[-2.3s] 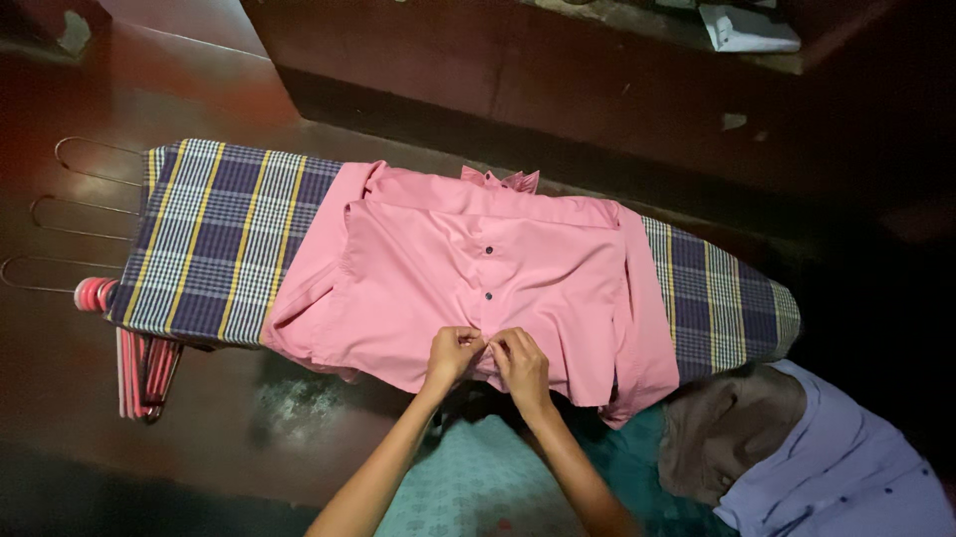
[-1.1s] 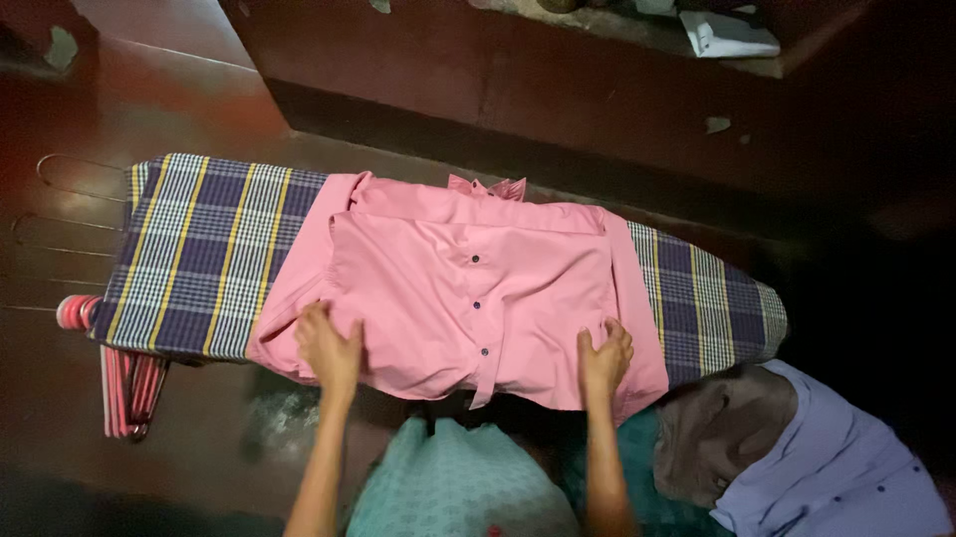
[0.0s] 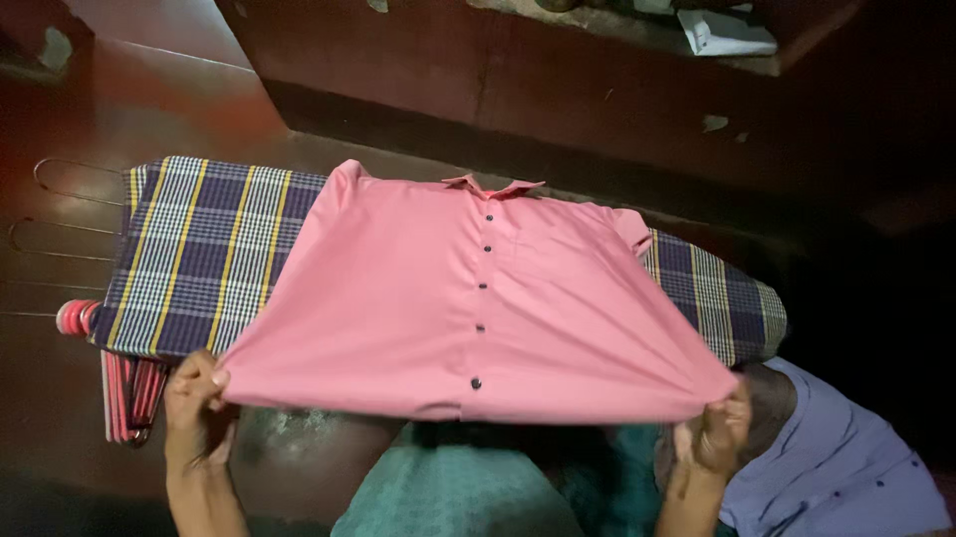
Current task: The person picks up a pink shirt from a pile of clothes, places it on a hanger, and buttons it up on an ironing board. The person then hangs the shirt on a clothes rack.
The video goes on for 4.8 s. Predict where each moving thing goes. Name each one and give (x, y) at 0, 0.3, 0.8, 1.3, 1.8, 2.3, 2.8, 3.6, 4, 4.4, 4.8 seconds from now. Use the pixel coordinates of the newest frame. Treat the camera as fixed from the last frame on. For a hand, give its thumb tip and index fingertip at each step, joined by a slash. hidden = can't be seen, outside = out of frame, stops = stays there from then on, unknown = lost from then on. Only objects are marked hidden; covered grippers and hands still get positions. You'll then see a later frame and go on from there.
pink button-up shirt: (475, 295) (475, 332) (481, 297) (485, 293) (487, 291) (484, 368) (481, 364) (480, 339) stops
pink plastic hanger: (488, 192) hidden hidden hidden (500, 182) (512, 264) stops
left hand: (226, 375)/(211, 395) (310, 434)/(301, 435) (347, 321)/(333, 314) (382, 224)/(385, 239) (344, 214)/(345, 224) (326, 370)/(327, 368) (403, 370)/(399, 373) (489, 337)/(490, 331) (490, 331)/(488, 325) (489, 335)/(491, 322) (482, 334)/(481, 321)
right hand: (705, 401)/(703, 384) (632, 428)/(626, 422) (628, 357)/(636, 356) (610, 246)/(601, 248) (646, 249)/(657, 236) (646, 406)/(656, 394) (631, 399)/(662, 386) (510, 340)/(513, 335) (507, 340)/(513, 335) (504, 336)/(508, 331) (498, 333)/(502, 329)

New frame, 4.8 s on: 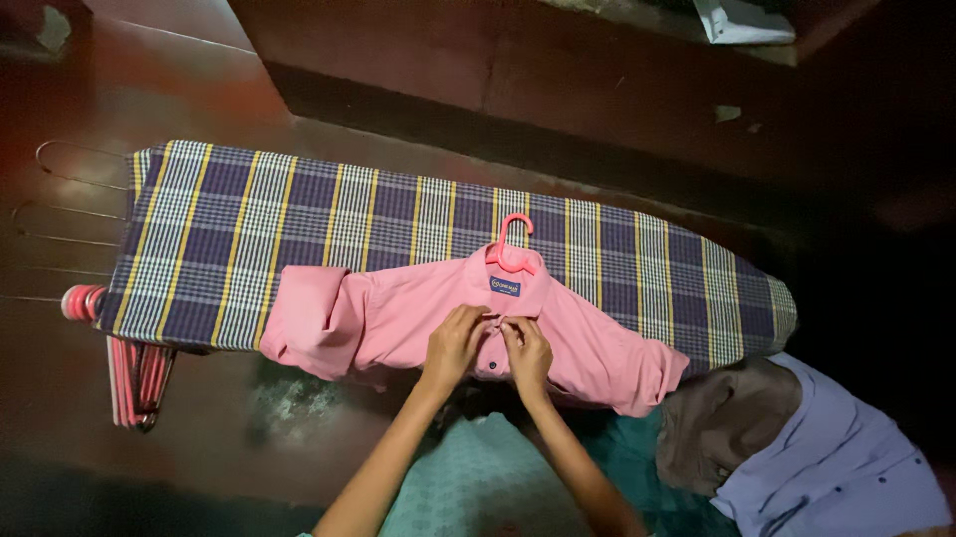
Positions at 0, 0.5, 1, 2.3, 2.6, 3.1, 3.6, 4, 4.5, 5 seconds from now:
left hand: (488, 326)/(487, 314) (497, 315)/(497, 305) (499, 313)/(494, 309) (493, 313)/(495, 314) (494, 317)/(498, 313) (495, 318)/(497, 317) (498, 315)/(495, 315) (495, 319)/(492, 308) (512, 340)/(510, 326) (509, 335)/(506, 328)
right hand: (503, 325)/(507, 321) (503, 321)/(512, 326) (513, 322)/(514, 324) (513, 325)/(508, 325) (510, 324)/(509, 323) (504, 326)/(510, 321) (512, 320)/(510, 318) (511, 331)/(507, 335) (520, 331)/(515, 333) (524, 328)/(519, 339)

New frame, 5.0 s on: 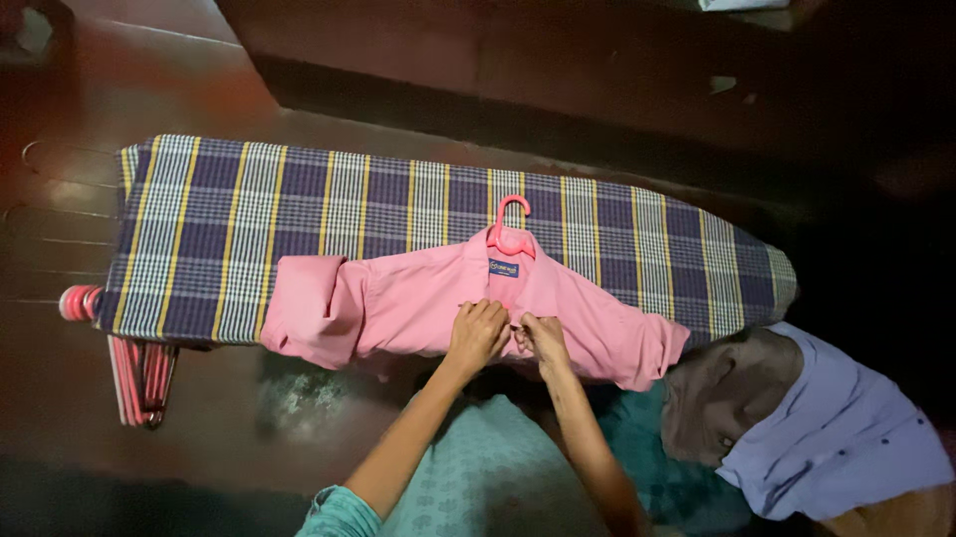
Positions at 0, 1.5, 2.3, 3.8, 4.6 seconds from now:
left hand: (508, 327)/(504, 319) (494, 304)/(488, 302) (495, 305)/(488, 303) (484, 308)/(488, 310) (487, 310)/(484, 306)
right hand: (523, 318)/(518, 329) (510, 309)/(506, 312) (511, 311)/(506, 309) (496, 321)/(496, 307) (497, 318)/(494, 306)

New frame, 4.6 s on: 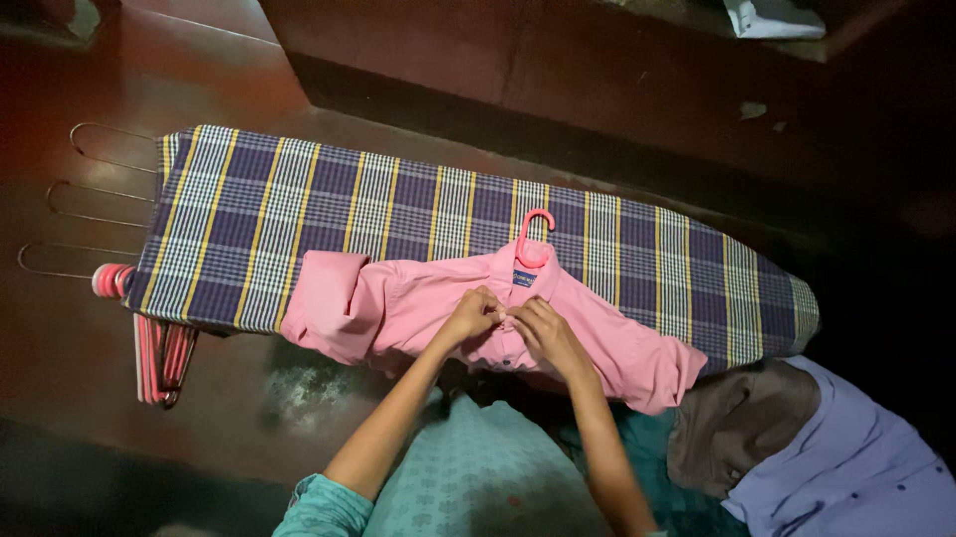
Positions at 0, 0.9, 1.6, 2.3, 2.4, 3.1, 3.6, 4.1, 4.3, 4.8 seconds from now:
right hand: (513, 325)/(510, 313) (512, 321)/(514, 305) (517, 317)/(514, 305) (519, 314)/(517, 307) (520, 316)/(517, 306) (518, 315)/(518, 307) (520, 315)/(520, 310) (517, 319)/(514, 306) (515, 316)/(515, 312) (520, 297)/(518, 293)

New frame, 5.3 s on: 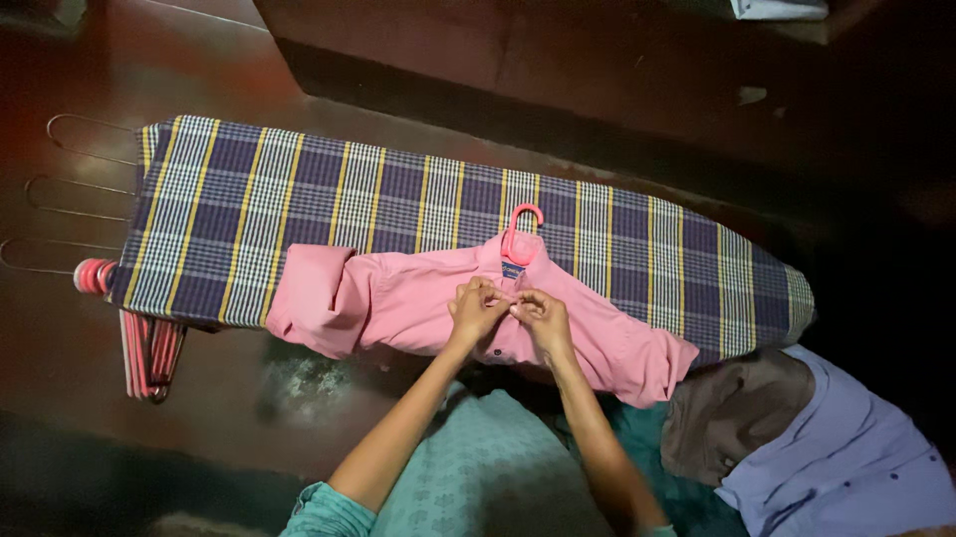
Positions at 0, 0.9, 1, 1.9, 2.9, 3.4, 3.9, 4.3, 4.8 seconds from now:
pink button-up shirt: (499, 325) (496, 328) (495, 328) (497, 329) (497, 327) (482, 303) (470, 319) (456, 403) outside
pink plastic hanger: (518, 246) (518, 246) (518, 246) (518, 246) (518, 246) (505, 233) (515, 286) (457, 482) outside
left hand: (510, 305)/(504, 302) (505, 307)/(492, 299) (503, 309)/(493, 303) (513, 317)/(510, 305) (502, 312)/(507, 279) (449, 255)/(439, 246) (441, 342)/(434, 302) (464, 448)/(464, 411) (389, 531)/(392, 504)
right hand: (512, 309)/(514, 298) (513, 312)/(514, 299) (513, 313)/(515, 297) (554, 307)/(548, 303) (539, 255)/(544, 240) (510, 203)/(514, 208) (538, 274)/(526, 274) (479, 455)/(482, 441) (421, 534)/(416, 483)

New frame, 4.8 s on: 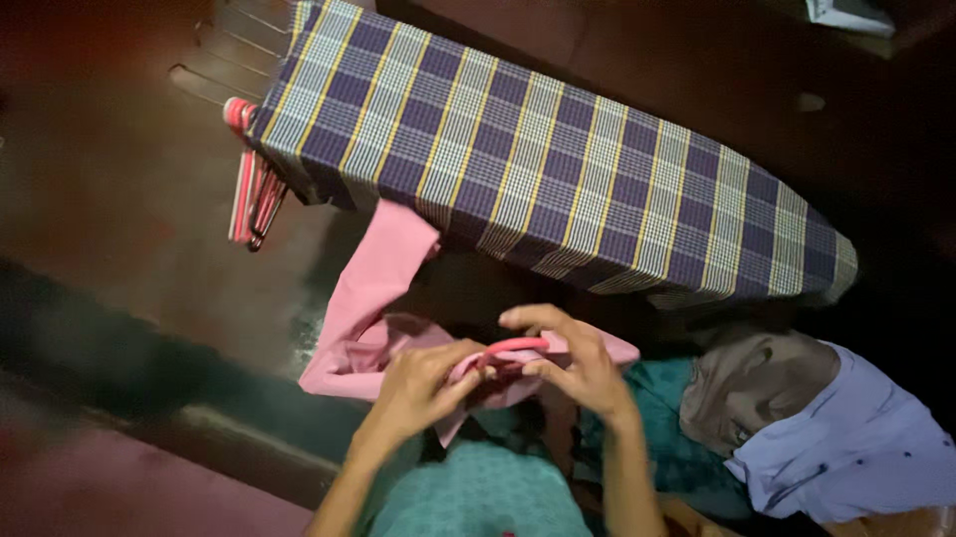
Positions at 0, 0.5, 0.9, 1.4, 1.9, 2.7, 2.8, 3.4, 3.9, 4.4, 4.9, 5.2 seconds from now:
pink button-up shirt: (448, 365) (415, 374) (391, 371) (312, 347) (176, 295) (40, 55) (29, 31) outside outside outside (252, 4) (257, 5)
pink plastic hanger: (505, 355) (393, 333) (377, 344) (308, 322) (176, 262) (73, 31) (67, 10) outside outside outside (261, 21) (265, 21)
left hand: (480, 374)/(484, 353) (384, 356)/(377, 338) (362, 368)/(356, 344) (295, 365)/(277, 321) (89, 320)/(88, 312) outside outside outside outside outside outside outside
right hand: (519, 364)/(517, 326) (580, 345)/(581, 335) (500, 334)/(504, 277) (376, 315)/(359, 300) (236, 248)/(227, 236) (127, 65)/(131, 60) (117, 48)/(123, 42) outside outside (229, 15)/(236, 25) (243, 24)/(247, 36) (243, 23)/(244, 34)

